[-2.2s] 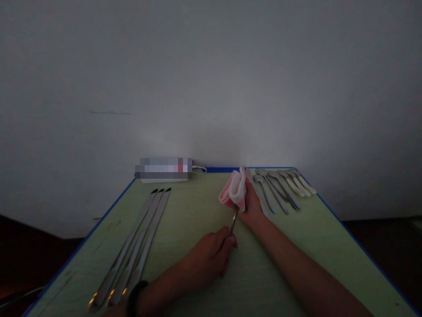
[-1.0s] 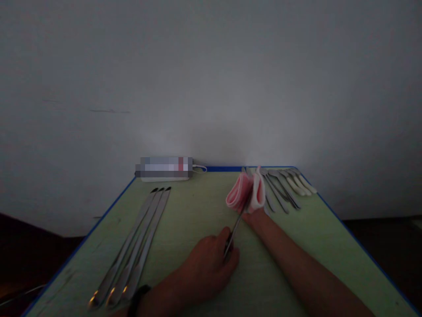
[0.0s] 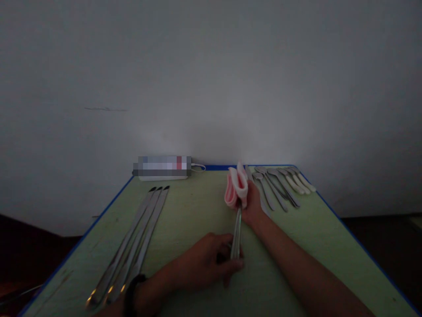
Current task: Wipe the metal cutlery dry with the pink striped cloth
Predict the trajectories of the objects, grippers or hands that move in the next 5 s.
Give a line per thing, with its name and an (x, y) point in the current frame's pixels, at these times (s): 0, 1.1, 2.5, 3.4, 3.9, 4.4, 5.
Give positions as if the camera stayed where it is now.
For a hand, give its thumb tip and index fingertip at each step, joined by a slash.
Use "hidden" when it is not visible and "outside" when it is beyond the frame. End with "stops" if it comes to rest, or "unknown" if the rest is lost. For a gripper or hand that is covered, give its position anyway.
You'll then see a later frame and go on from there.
pink and white striped cloth: (236, 186) (227, 185) (215, 192) (213, 193) (214, 192) (223, 185) (223, 183)
metal table knife: (238, 219) (231, 209) (226, 194) (226, 192) (225, 191) (227, 209) (222, 207)
left hand: (243, 264)/(241, 265) (232, 226)/(230, 240) (227, 220)/(230, 228) (229, 219)/(230, 231) (225, 215)/(228, 231) (232, 234)/(234, 248) (228, 221)/(229, 222)
right hand: (240, 179)/(236, 181) (234, 181)/(229, 182) (220, 197)/(220, 198) (217, 202)/(217, 200) (218, 199)/(218, 209) (226, 186)/(227, 197) (234, 178)/(228, 181)

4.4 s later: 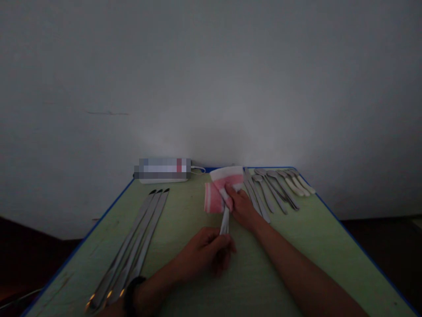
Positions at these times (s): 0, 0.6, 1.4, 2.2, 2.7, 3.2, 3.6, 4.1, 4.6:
pink and white striped cloth: (223, 188) (223, 185) (220, 192) (223, 192) (218, 191) (236, 182) (257, 165) (240, 174) (220, 185)
metal table knife: (226, 212) (221, 210) (225, 206) (225, 217) (228, 213) (232, 210) (245, 202) (235, 202) (228, 194)
left hand: (231, 237)/(233, 251) (227, 224)/(229, 224) (225, 219)/(222, 229) (228, 230)/(224, 246) (222, 217)/(214, 245) (228, 229)/(216, 261) (230, 231)/(238, 242) (224, 222)/(229, 237) (223, 216)/(225, 232)
right hand: (226, 189)/(226, 200) (233, 180)/(228, 184) (225, 190)/(216, 193) (226, 188)/(220, 199) (226, 187)/(221, 198) (242, 177)/(236, 192) (269, 159)/(258, 174) (249, 170)/(243, 193) (230, 179)/(231, 202)

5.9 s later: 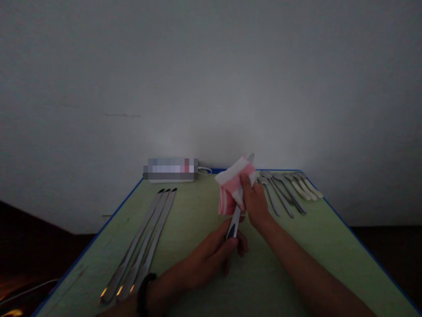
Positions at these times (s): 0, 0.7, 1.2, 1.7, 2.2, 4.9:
pink and white striped cloth: (235, 183) (231, 181) (227, 178) (218, 182) (218, 184) (229, 186)
metal table knife: (239, 203) (237, 195) (234, 185) (227, 179) (230, 179) (227, 204)
left hand: (237, 240)/(246, 225) (229, 225)/(235, 237) (223, 221)/(227, 235) (223, 216)/(228, 233) (227, 219)/(231, 231) (225, 216)/(228, 226)
right hand: (243, 175)/(243, 196) (235, 178)/(236, 195) (227, 196)/(228, 189) (218, 209)/(221, 192) (216, 211)/(221, 201) (225, 195)/(226, 199)

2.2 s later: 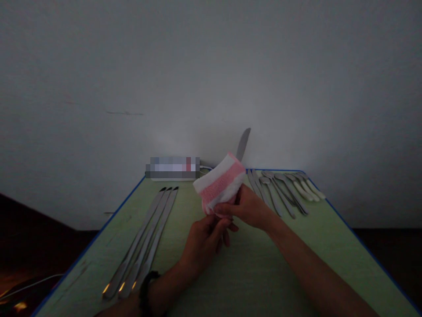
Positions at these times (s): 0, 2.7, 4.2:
pink and white striped cloth: (220, 183) (230, 185) hidden
metal table knife: (231, 179) (228, 203) (237, 206)
right hand: (217, 210)/(223, 200) (226, 195)/(227, 198) unknown

